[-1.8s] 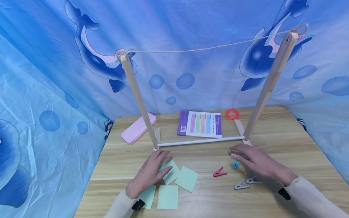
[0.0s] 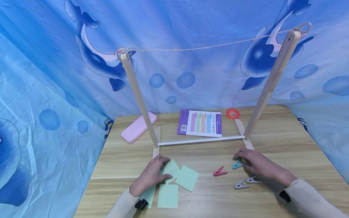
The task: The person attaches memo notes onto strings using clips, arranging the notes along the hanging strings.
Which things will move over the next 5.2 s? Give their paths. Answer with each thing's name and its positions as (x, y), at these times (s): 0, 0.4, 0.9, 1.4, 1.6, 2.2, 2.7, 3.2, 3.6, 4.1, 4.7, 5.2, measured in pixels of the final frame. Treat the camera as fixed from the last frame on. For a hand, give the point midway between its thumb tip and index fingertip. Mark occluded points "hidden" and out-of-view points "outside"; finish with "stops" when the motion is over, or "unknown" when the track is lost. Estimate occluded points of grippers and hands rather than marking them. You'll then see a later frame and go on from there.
green memo note: (172, 170) (172, 172) (171, 172) (170, 167) (171, 163) (177, 147) (178, 129) (176, 115) (174, 104) (172, 89) (166, 74) (159, 69)
turquoise clip: (237, 165) (237, 165) (235, 162) (233, 159) (230, 155) (217, 139) (204, 131) (195, 117) (193, 107) (186, 86) (172, 57) (159, 46)
left hand: (168, 170) (168, 172) (168, 173) (163, 164) (162, 163) (166, 150) (168, 135) (164, 123) (162, 113) (159, 100) (154, 85) (147, 80)
right hand: (236, 165) (236, 165) (235, 166) (232, 161) (230, 156) (217, 141) (204, 132) (198, 118) (195, 105) (186, 82) (171, 49) (155, 34)

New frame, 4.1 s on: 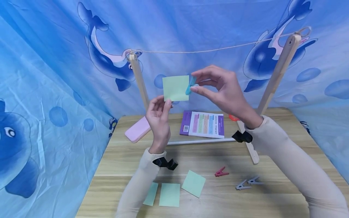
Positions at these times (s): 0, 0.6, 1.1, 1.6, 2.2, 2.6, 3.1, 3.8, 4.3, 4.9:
green memo note: (176, 88) (172, 75) (164, 70) (159, 67) (157, 65) (158, 65) (158, 66) (158, 75) stops
turquoise clip: (191, 86) (178, 58) (166, 48) (159, 39) (154, 45) (156, 50) (157, 53) (158, 58) stops
left hand: (164, 99) (159, 84) (153, 80) (149, 77) (146, 76) (146, 76) (146, 76) (155, 83) (164, 96) (181, 116)
right hand: (190, 82) (177, 50) (162, 36) (154, 24) (146, 31) (146, 38) (148, 38) (180, 45) (202, 74) (229, 110)

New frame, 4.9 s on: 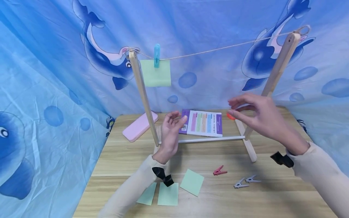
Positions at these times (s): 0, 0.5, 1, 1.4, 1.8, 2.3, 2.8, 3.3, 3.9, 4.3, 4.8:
green memo note: (192, 182) (192, 182) (192, 182) (192, 182) (193, 181) (193, 181) (193, 182) (193, 181) (193, 181) (193, 180) (196, 171)
gray clip: (252, 179) (252, 179) (252, 179) (252, 179) (251, 178) (251, 178) (251, 178) (252, 178) (253, 176) (251, 171) (247, 160)
left hand: (179, 115) (192, 146) (189, 164) (190, 172) (191, 174) (190, 175) (190, 178) (189, 178) (187, 176) (185, 175) (186, 168)
right hand: (227, 109) (235, 140) (240, 160) (245, 169) (248, 174) (250, 176) (252, 181) (255, 183) (256, 181) (252, 175) (246, 162)

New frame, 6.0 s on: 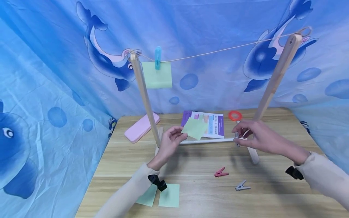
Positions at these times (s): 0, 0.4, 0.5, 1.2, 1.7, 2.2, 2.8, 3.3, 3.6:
green memo note: (195, 128) (194, 117) (194, 112) (190, 95) (188, 85) (188, 78) (185, 73) stops
gray clip: (237, 139) (232, 127) (230, 122) (215, 95) (204, 74) (192, 50) (187, 52) (187, 60) (186, 60)
left hand: (183, 133) (183, 123) (182, 118) (179, 104) (177, 96) (176, 90) (174, 84) stops
right hand: (232, 139) (228, 129) (227, 122) (214, 91) (203, 68) (192, 41) (184, 41) (181, 51) (180, 49)

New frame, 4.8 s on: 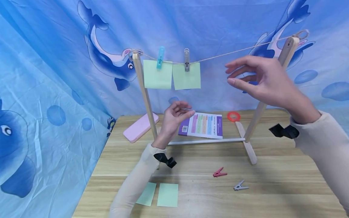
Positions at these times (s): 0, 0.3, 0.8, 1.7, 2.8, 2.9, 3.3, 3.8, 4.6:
left hand: (188, 109) (191, 117) (202, 133) (212, 162) (222, 172) (223, 173) (223, 173) (210, 172) (176, 185)
right hand: (226, 74) (233, 92) (245, 115) (246, 154) (239, 180) (239, 181) (241, 185) stops

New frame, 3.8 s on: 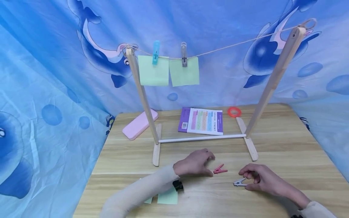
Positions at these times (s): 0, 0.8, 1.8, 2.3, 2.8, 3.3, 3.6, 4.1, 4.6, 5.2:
gray clip: (240, 183) (240, 182) (239, 180) (240, 177) (247, 161) (248, 149) (246, 143) (244, 118) (240, 96) (236, 71)
green memo note: (167, 196) (167, 196) (168, 193) (168, 193) (168, 189) (177, 173) (185, 161) (201, 139) (206, 122) (213, 97)
left hand: (211, 169) (176, 183) (167, 190) (165, 191) (165, 185) (170, 168) (177, 158) (189, 138) (193, 124) (201, 104)
right hand: (240, 183) (241, 183) (241, 181) (244, 181) (248, 163) (248, 151) (245, 144) (243, 118) (240, 92) (238, 68)

